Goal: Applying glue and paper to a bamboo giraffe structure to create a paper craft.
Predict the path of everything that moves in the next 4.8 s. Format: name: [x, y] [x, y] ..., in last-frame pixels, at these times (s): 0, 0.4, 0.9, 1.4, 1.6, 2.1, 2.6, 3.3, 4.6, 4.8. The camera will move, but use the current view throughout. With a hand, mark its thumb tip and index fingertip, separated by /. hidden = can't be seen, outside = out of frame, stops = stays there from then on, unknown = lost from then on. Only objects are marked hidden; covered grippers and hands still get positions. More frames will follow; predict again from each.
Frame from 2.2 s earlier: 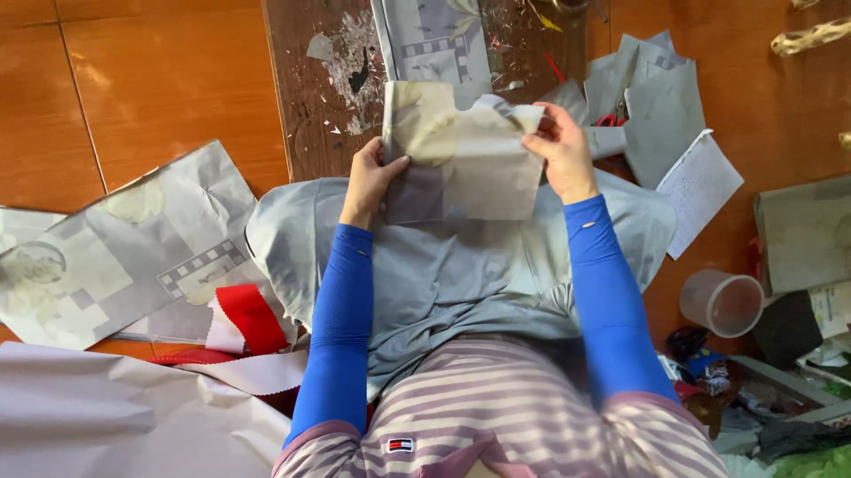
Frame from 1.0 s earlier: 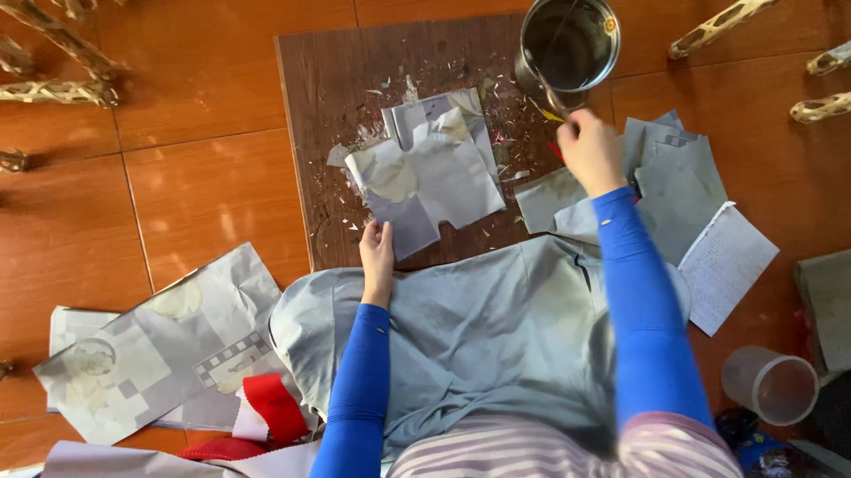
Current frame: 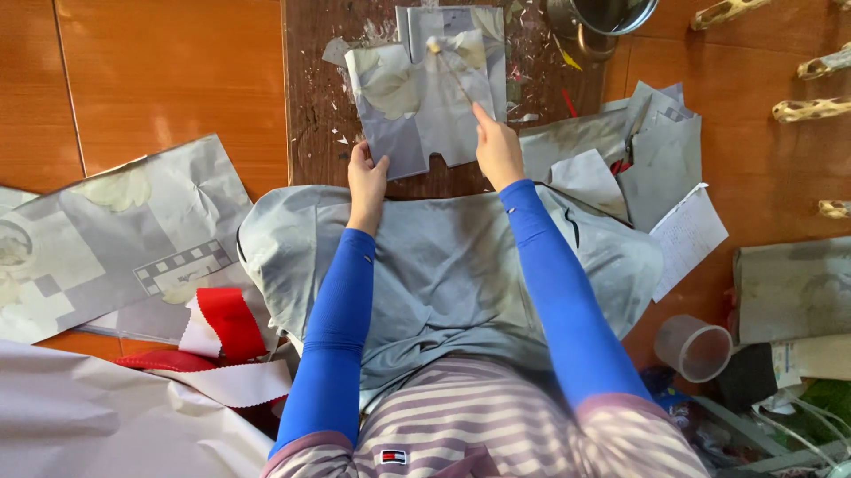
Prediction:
thin glue brush: [456, 77] [506, 182] [480, 164] [493, 72] [436, 122] [391, 141] [440, 188] [503, 133] [587, 12] [570, 37]
left hand: [386, 155]/[375, 139] [390, 159]/[383, 143] [389, 156]/[381, 138] [381, 158]/[375, 142] [386, 156]/[378, 143] [379, 155]/[386, 150] [373, 155]/[383, 151] [373, 153]/[382, 149] [368, 148]/[375, 140] [366, 148]/[373, 141]
right hand: [480, 130]/[475, 106] [528, 226]/[520, 209] [514, 203]/[510, 183] [510, 126]/[509, 100] [473, 169]/[463, 146] [440, 191]/[418, 161] [478, 225]/[469, 209] [517, 182]/[517, 167] [589, 45]/[593, 30] [574, 62]/[561, 59]

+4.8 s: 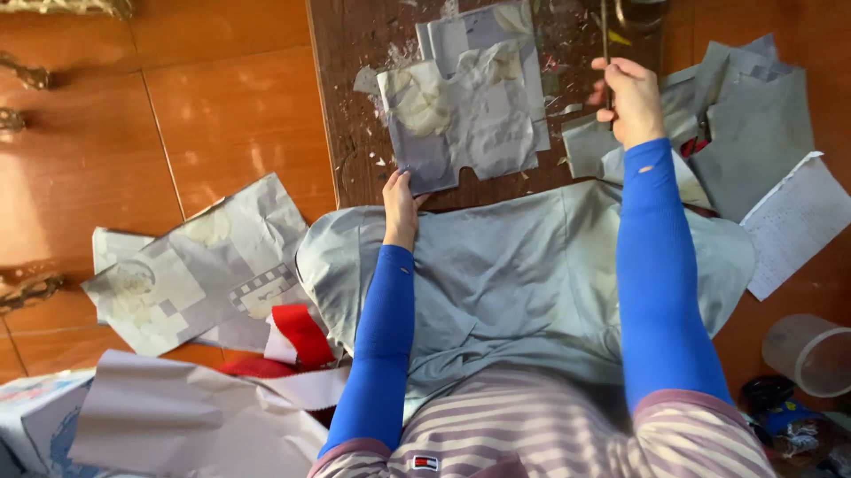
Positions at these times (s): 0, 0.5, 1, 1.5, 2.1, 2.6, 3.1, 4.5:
notched grey patterned paper sheet: [459, 117] [458, 116] [459, 116] [459, 113] [460, 113] [456, 116] [460, 110] [462, 142]
thin glue brush: [605, 37] [461, 113] [426, 166] [450, 102] [521, 82] outside stops
left hand: [406, 172]/[413, 164] [407, 171]/[416, 162] [409, 170]/[417, 163] [408, 168]/[416, 160] [405, 169]/[413, 161] [408, 169]/[415, 159] [407, 161]/[416, 159] [442, 190]/[448, 182]
right hand: [610, 64]/[595, 63] [499, 155]/[477, 133] [475, 201]/[451, 176] [488, 147]/[475, 117] [548, 139]/[545, 105] [664, 35]/[665, 15] outside [505, 158]/[455, 154]

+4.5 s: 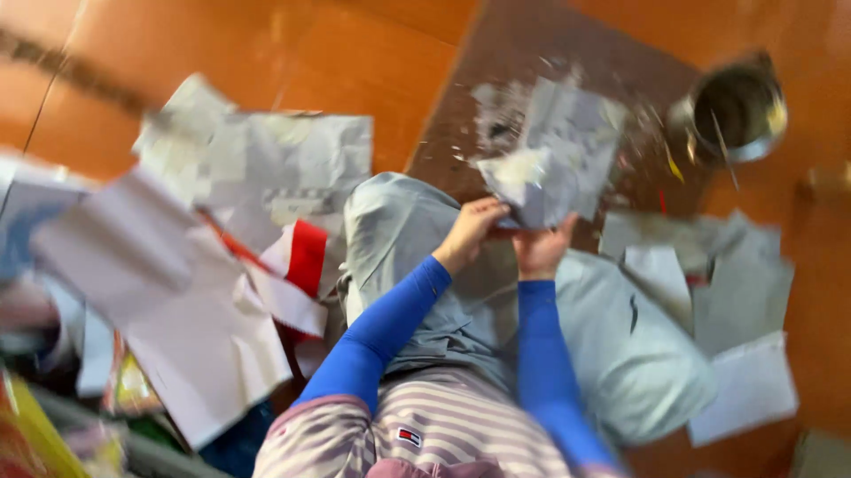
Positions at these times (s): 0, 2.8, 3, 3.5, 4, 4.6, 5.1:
notched grey patterned paper sheet: [545, 179] [775, 305] [735, 308] [712, 268] [636, 215] [610, 208] [598, 202]
woven bamboo giraffe frame: hidden [339, 118] [348, 129] [530, 177] [540, 180] [547, 184] [536, 179]
left hand: [503, 208]/[511, 206] [358, 17]/[312, 15] [366, 39]/[358, 31] [549, 253]/[553, 230] [535, 242]/[545, 226] [546, 156]/[548, 145] [542, 146]/[544, 144]
right hand: [574, 211]/[533, 185] [777, 403]/[778, 358] [773, 379]/[780, 331] [636, 314]/[620, 314] [549, 269]/[572, 223] [546, 274]/[567, 207] [558, 252]/[553, 225]

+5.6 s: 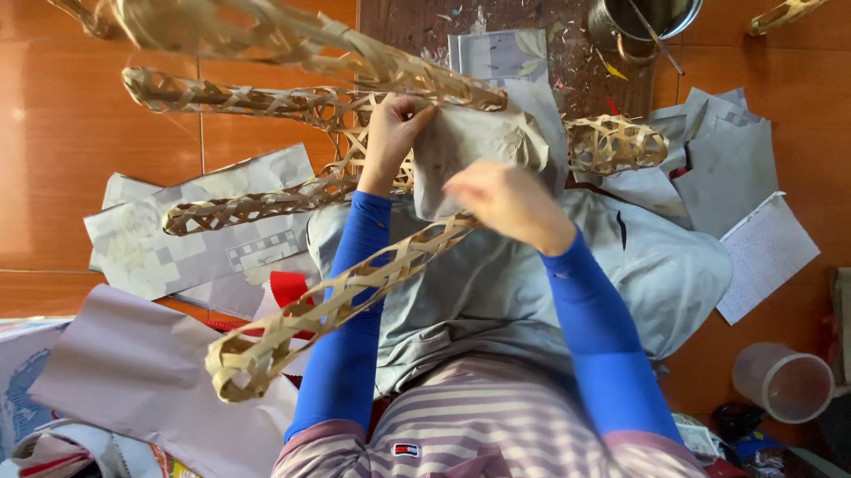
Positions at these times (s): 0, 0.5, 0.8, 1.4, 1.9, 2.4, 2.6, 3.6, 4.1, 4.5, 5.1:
notched grey patterned paper sheet: [485, 149] [474, 152] [471, 150] [475, 162] [485, 150] [473, 155] [474, 131] [468, 103] [473, 108] [470, 179] [495, 178]
woven bamboo giraffe frame: [425, 146] [427, 148] [425, 147] [430, 152] [424, 146] [415, 140] [416, 133] [417, 122] [424, 124] [424, 160] [430, 160]
left hand: [431, 109]/[430, 111] [431, 110]/[420, 103] [464, 84]/[461, 52] [476, 82]/[469, 63] [474, 157]/[474, 111] [477, 102]/[478, 104] [461, 83]/[459, 78] [519, 175]/[491, 136] [452, 179]/[456, 153] [488, 148]/[469, 130] [498, 174]/[492, 140]
right hand: [454, 198]/[449, 182] [480, 189]/[488, 107] [476, 191]/[487, 107] [489, 208]/[499, 118] [480, 192]/[496, 110] [487, 186]/[495, 102] [493, 139]/[512, 77] [514, 54]/[523, 10] [515, 75]/[532, 30] [507, 179]/[546, 125] [541, 119]/[543, 123]

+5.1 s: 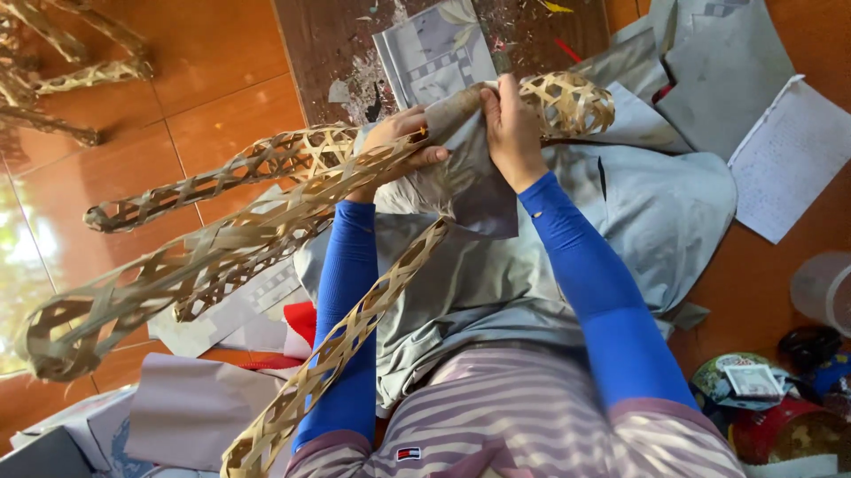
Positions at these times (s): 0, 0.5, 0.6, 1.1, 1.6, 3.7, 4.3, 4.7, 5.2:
notched grey patterned paper sheet: [455, 162] [451, 136] [452, 142] [464, 165] [463, 138] outside [123, 23] outside outside
woven bamboo giraffe frame: [386, 162] [388, 148] [388, 151] [390, 160] [397, 151] [106, 115] [202, 6] outside outside
left hand: [451, 158]/[444, 124] [442, 129]/[431, 127] [443, 133]/[439, 120] [450, 135]/[454, 99] [409, 90]/[424, 87] unknown
right hand: [484, 89]/[491, 91] [462, 167]/[460, 135] [436, 189]/[452, 133] [459, 108]/[437, 117] [412, 162]/[415, 114] [462, 247]/[436, 239] [355, 84]/[343, 100] [444, 95]/[447, 62] outside

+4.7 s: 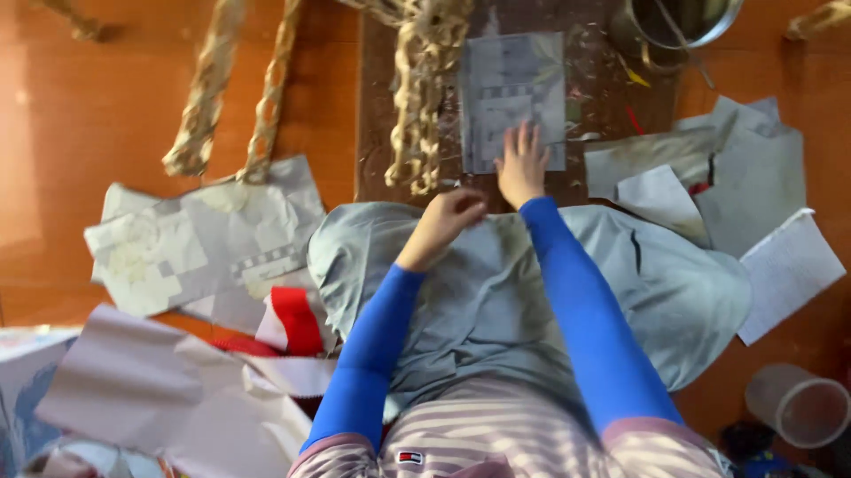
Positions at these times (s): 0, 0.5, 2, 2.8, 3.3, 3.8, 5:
thin glue brush: [681, 40] outside [480, 136] [501, 126] [525, 156] [568, 64] [721, 63]
left hand: [479, 204]/[479, 200] [480, 171]/[467, 170] [467, 166]/[473, 163] [469, 166]/[470, 160] [470, 164]/[471, 159] [466, 164]/[469, 157] [475, 160]/[483, 152]
right hand: [499, 150]/[512, 123] [655, 68]/[656, 59] [504, 200]/[496, 171] [515, 183]/[511, 159] [551, 208]/[548, 186] [575, 131]/[578, 103] [559, 133]/[565, 95]

